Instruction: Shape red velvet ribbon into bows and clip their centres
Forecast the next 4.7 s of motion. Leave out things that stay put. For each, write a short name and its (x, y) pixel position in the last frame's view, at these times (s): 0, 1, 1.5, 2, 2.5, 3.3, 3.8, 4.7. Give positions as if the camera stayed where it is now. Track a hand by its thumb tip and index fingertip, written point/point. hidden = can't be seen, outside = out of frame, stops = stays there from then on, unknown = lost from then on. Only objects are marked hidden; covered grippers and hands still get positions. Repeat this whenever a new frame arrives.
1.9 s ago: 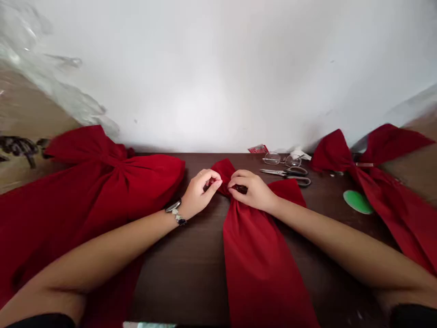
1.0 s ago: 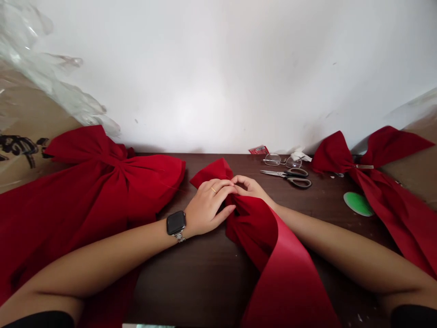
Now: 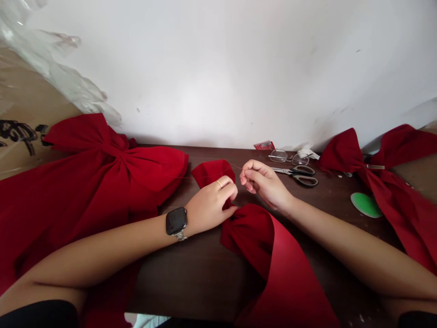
red velvet bow with long tails: (250, 223) (240, 224) stops
black-handled scissors: (294, 173) (294, 173) (294, 173) (294, 173) (293, 173) (292, 173) (286, 192) (265, 204)
left hand: (234, 204)/(232, 202) (242, 197)/(244, 191) (244, 197)/(248, 193) (242, 192)/(243, 196) stops
right hand: (244, 170)/(246, 177) (244, 165)/(247, 171) (243, 165)/(246, 171) (242, 181)/(241, 175) (258, 177)/(253, 171) (301, 182)/(302, 174) (292, 204)/(287, 200) (268, 218)/(278, 220)

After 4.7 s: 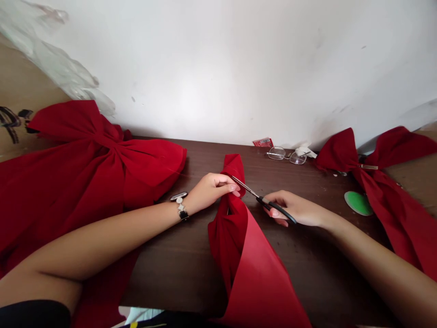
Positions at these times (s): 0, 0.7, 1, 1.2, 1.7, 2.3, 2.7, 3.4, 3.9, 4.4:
red velvet bow with long tails: (238, 222) (237, 223) (237, 223) (237, 223) (238, 223) (238, 224) (237, 224) (229, 224) (230, 215) (230, 218)
black-handled scissors: (263, 200) (260, 200) (262, 199) (279, 183) (284, 178) stops
left hand: (240, 187)/(240, 194) (240, 187)/(240, 195) (239, 187)/(240, 195) (239, 186)/(240, 194) (240, 187)/(240, 193) (239, 188)/(240, 194) (239, 189)/(239, 195) (234, 181)/(234, 184) (233, 181)/(226, 181) (233, 184)/(224, 178)
right hand: (265, 214)/(274, 217) (260, 213)/(275, 216) (264, 213)/(276, 214) (276, 199)/(285, 202) (292, 183)/(292, 177) (242, 183)/(232, 178) (243, 166)/(240, 170) (248, 162)/(243, 152) (229, 180)/(230, 178) (230, 180)/(232, 183)

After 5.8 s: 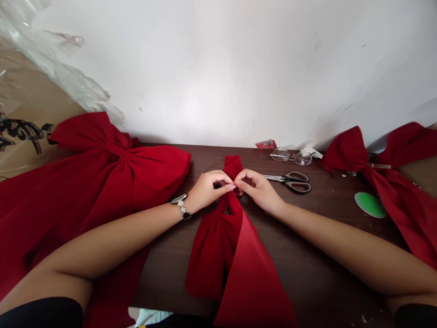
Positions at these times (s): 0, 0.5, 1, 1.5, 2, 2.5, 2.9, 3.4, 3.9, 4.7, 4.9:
left hand: (236, 186)/(234, 189) (233, 185)/(231, 188) (232, 184)/(231, 185) (233, 185)/(233, 186) (233, 186)/(233, 187) (234, 186)/(231, 189) (233, 184)/(231, 187) (228, 186)/(228, 189) (228, 186)/(225, 189) (225, 186)/(228, 187) (227, 189)/(232, 190)

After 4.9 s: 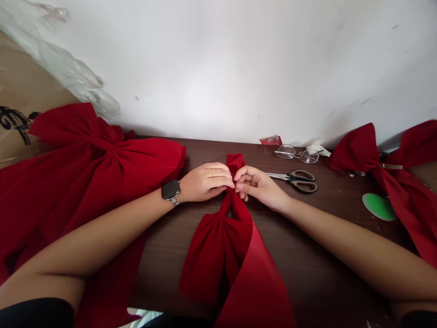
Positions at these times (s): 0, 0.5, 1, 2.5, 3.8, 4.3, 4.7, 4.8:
left hand: (229, 188)/(234, 189) (233, 194)/(238, 196) (235, 191)/(236, 193) (237, 196)/(247, 193) (238, 191)/(238, 192) stops
right hand: (235, 187)/(236, 180) (237, 180)/(243, 180) (237, 180)/(243, 180) (238, 179)/(244, 179) (239, 178)/(245, 178) (239, 186)/(241, 187) stops

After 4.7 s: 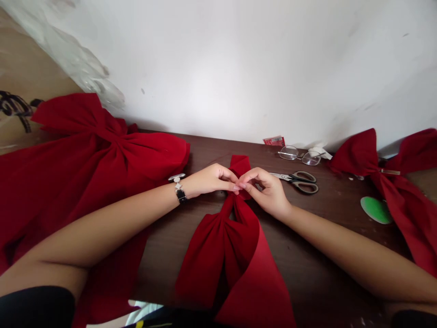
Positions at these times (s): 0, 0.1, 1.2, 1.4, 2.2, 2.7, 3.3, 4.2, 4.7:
right hand: (241, 184)/(242, 185) (241, 184)/(242, 185) (242, 184)/(245, 187) (242, 186)/(244, 191) (242, 182)/(241, 183) (241, 192)/(241, 185) (240, 193)/(241, 187) (238, 193)/(240, 186) (236, 198)/(239, 188)

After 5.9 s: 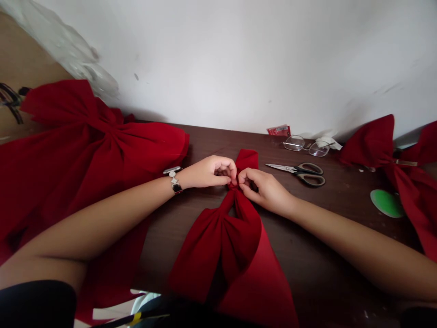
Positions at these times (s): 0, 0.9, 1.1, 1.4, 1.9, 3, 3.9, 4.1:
left hand: (231, 182)/(234, 181) (234, 186)/(235, 187) (234, 186)/(235, 187) (235, 184)/(235, 183) (239, 187)/(236, 187) stops

